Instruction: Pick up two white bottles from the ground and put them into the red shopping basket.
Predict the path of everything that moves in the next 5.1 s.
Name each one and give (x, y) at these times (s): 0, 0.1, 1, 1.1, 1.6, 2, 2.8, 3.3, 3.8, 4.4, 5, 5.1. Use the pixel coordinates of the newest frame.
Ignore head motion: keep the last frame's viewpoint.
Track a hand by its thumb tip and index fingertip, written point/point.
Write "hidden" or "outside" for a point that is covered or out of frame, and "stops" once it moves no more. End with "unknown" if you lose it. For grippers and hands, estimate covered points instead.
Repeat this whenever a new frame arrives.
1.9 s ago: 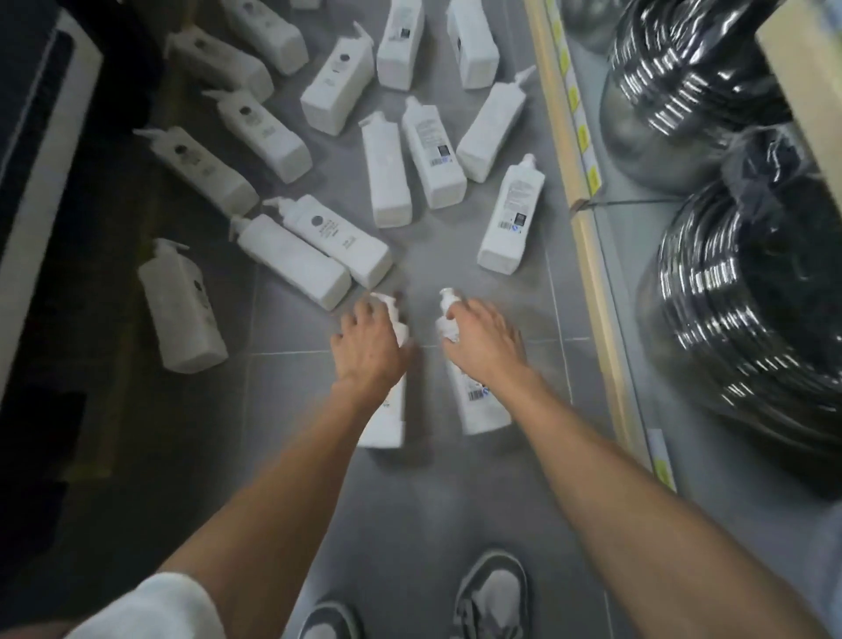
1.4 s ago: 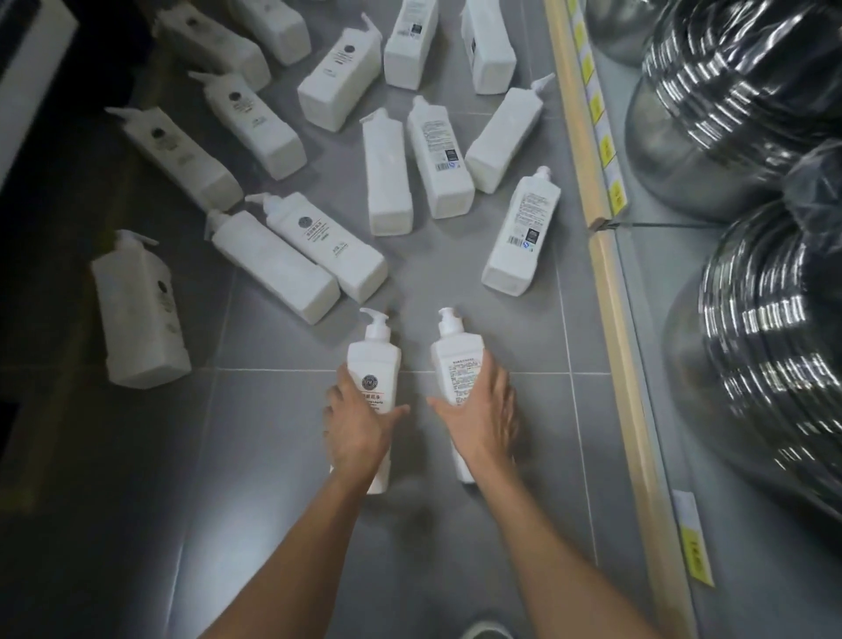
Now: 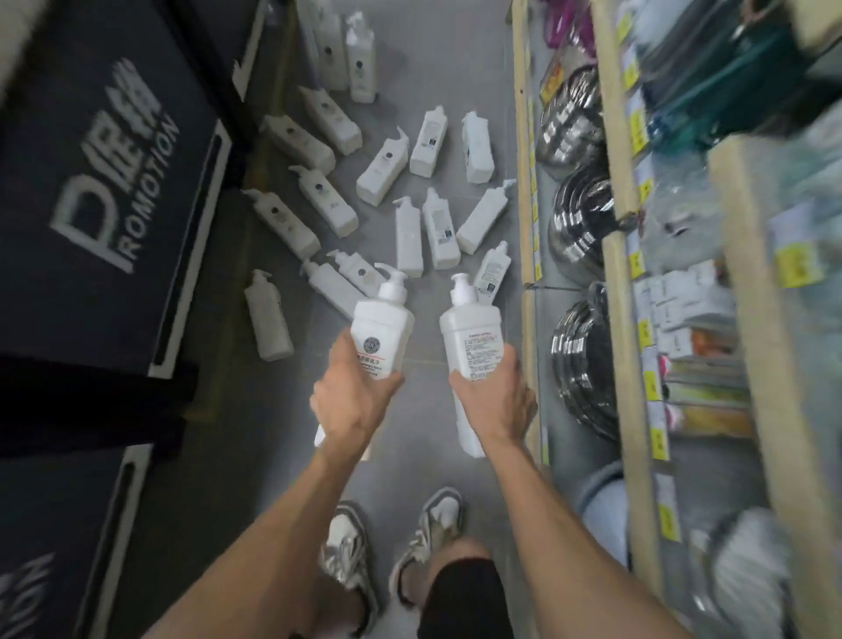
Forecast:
white pump bottle: (372, 349) (349, 345) hidden hidden hidden hidden hidden hidden hidden hidden hidden hidden
white pump bottle: (475, 356) (494, 351) hidden hidden hidden hidden hidden hidden hidden hidden hidden hidden
left hand: (400, 372)/(359, 343) (391, 373)/(339, 337) unknown
right hand: (455, 373)/(496, 357) (467, 376)/(519, 353) unknown

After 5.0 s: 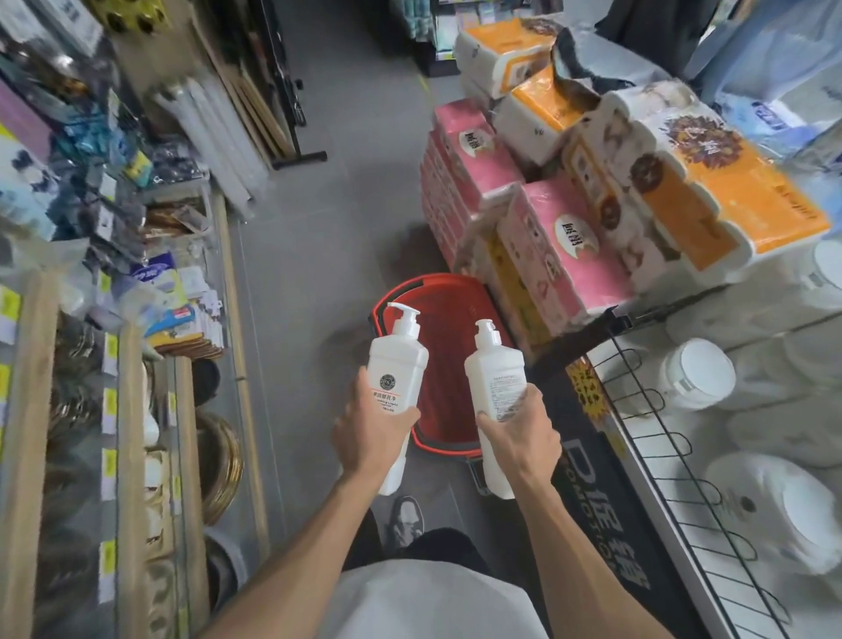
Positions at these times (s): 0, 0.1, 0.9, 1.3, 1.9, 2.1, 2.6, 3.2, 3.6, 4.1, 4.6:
white pump bottle: (391, 391) (391, 380) (420, 348) (422, 361) (420, 368) (419, 374) (417, 377) (414, 381) (418, 380) (422, 383) (427, 386)
white pump bottle: (497, 398) (489, 381) (480, 320) (478, 327) (456, 341) (453, 347) (449, 352) (446, 355) (445, 354) (444, 376) (443, 393)
left hand: (409, 406)/(367, 372) (406, 390)/(366, 356) (438, 328)/(408, 309) (443, 339)/(413, 326) (435, 350)/(411, 341) (434, 355)/(411, 350) stops
right hand: (477, 417)/(516, 401) (469, 401)/(505, 385) (467, 333)/(492, 318) (467, 336)/(489, 323) (448, 351)/(465, 340) (445, 356)/(461, 347) (440, 358)/(456, 348) stops

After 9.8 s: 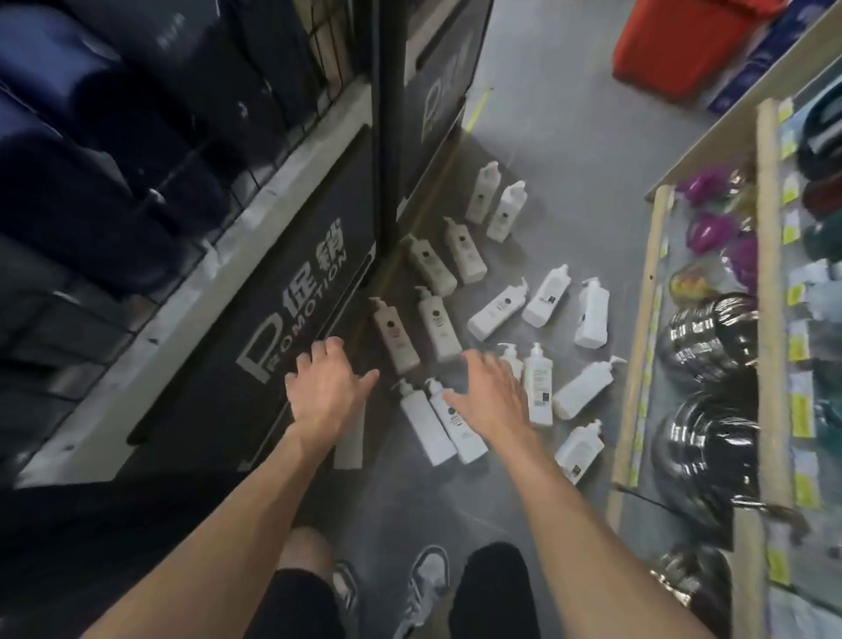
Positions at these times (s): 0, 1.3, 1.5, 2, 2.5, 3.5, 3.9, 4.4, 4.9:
white pump bottle: (350, 435) (352, 418) (352, 418) (362, 409) (362, 374) (60, 404) hidden hidden hidden
white pump bottle: (426, 426) (415, 417) (415, 416) (417, 413) (446, 374) (602, 388) (550, 394) (272, 440) hidden
left hand: (375, 368)/(334, 338) (368, 426)/(336, 410) (365, 427)/(336, 411) (375, 421)/(344, 399) (379, 390)/(338, 363) (179, 485)/(12, 351) outside unknown
right hand: (446, 388)/(465, 357) (403, 429)/(427, 408) (403, 430)/(427, 409) (405, 420)/(428, 407) (432, 383)/(466, 365) (561, 469)/(695, 363) (507, 503)/(659, 347) (244, 584)/(346, 349) unknown

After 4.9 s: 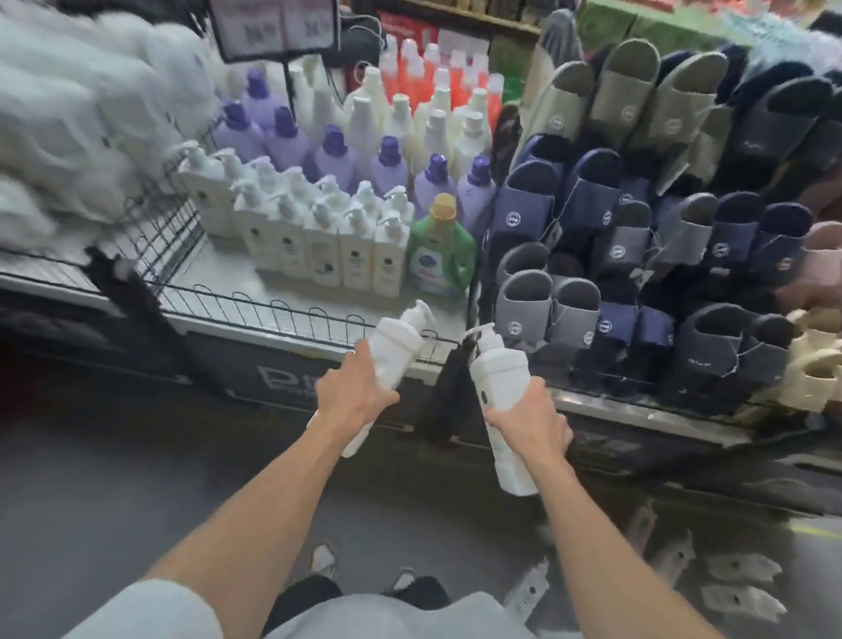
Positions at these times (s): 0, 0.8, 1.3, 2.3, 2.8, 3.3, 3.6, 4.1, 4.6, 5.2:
white pump bottle: (385, 365) (87, 362) outside outside outside outside outside outside outside outside
white pump bottle: (504, 395) (216, 303) (69, 282) outside outside outside outside outside outside outside
left hand: (396, 393)/(364, 354) (117, 375)/(51, 368) outside outside outside outside outside outside outside outside
right hand: (485, 410)/(525, 392) (209, 327)/(230, 290) (70, 303)/(85, 268) outside outside outside outside outside outside outside

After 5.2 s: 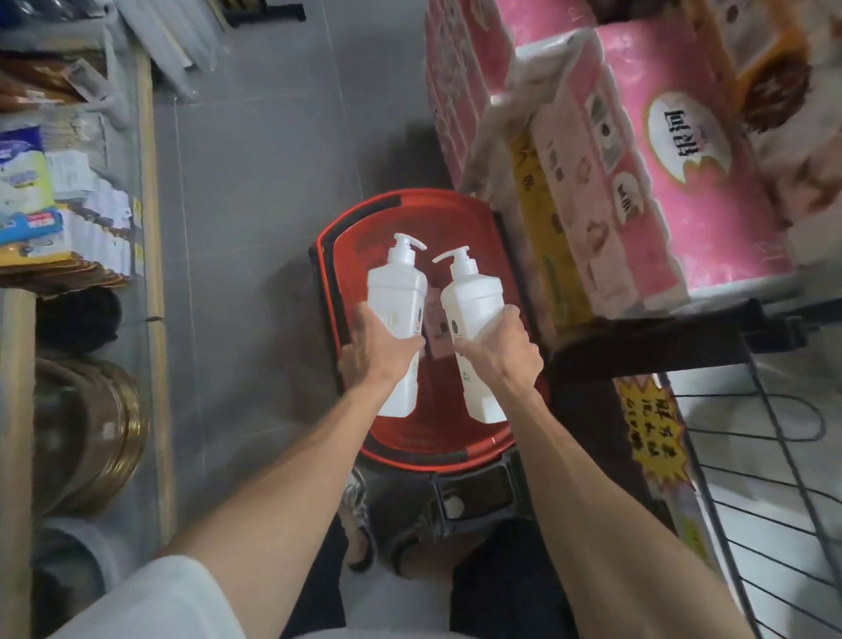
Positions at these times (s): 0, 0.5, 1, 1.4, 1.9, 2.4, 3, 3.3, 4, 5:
white pump bottle: (396, 320) (409, 324) (403, 333) (401, 330) (400, 327) (400, 330) (397, 326) (422, 320) (422, 320) hidden
white pump bottle: (475, 325) (451, 313) (432, 308) (423, 306) (422, 307) (420, 307) (420, 306) (433, 313) hidden hidden
left hand: (418, 336)/(370, 314) (412, 325)/(374, 318) (405, 318)/(371, 314) (403, 320)/(366, 315) (401, 314)/(366, 311) (398, 312)/(362, 306) (392, 318)/(378, 304) (421, 309)/(416, 274) (661, 390)/(708, 299) unknown
right hand: (456, 341)/(499, 319) (439, 322)/(470, 307) (419, 318)/(444, 301) (411, 315)/(436, 298) (408, 314)/(435, 297) (404, 315)/(436, 293) (406, 314)/(435, 297) (438, 303)/(456, 288) (791, 445)/(814, 411) unknown

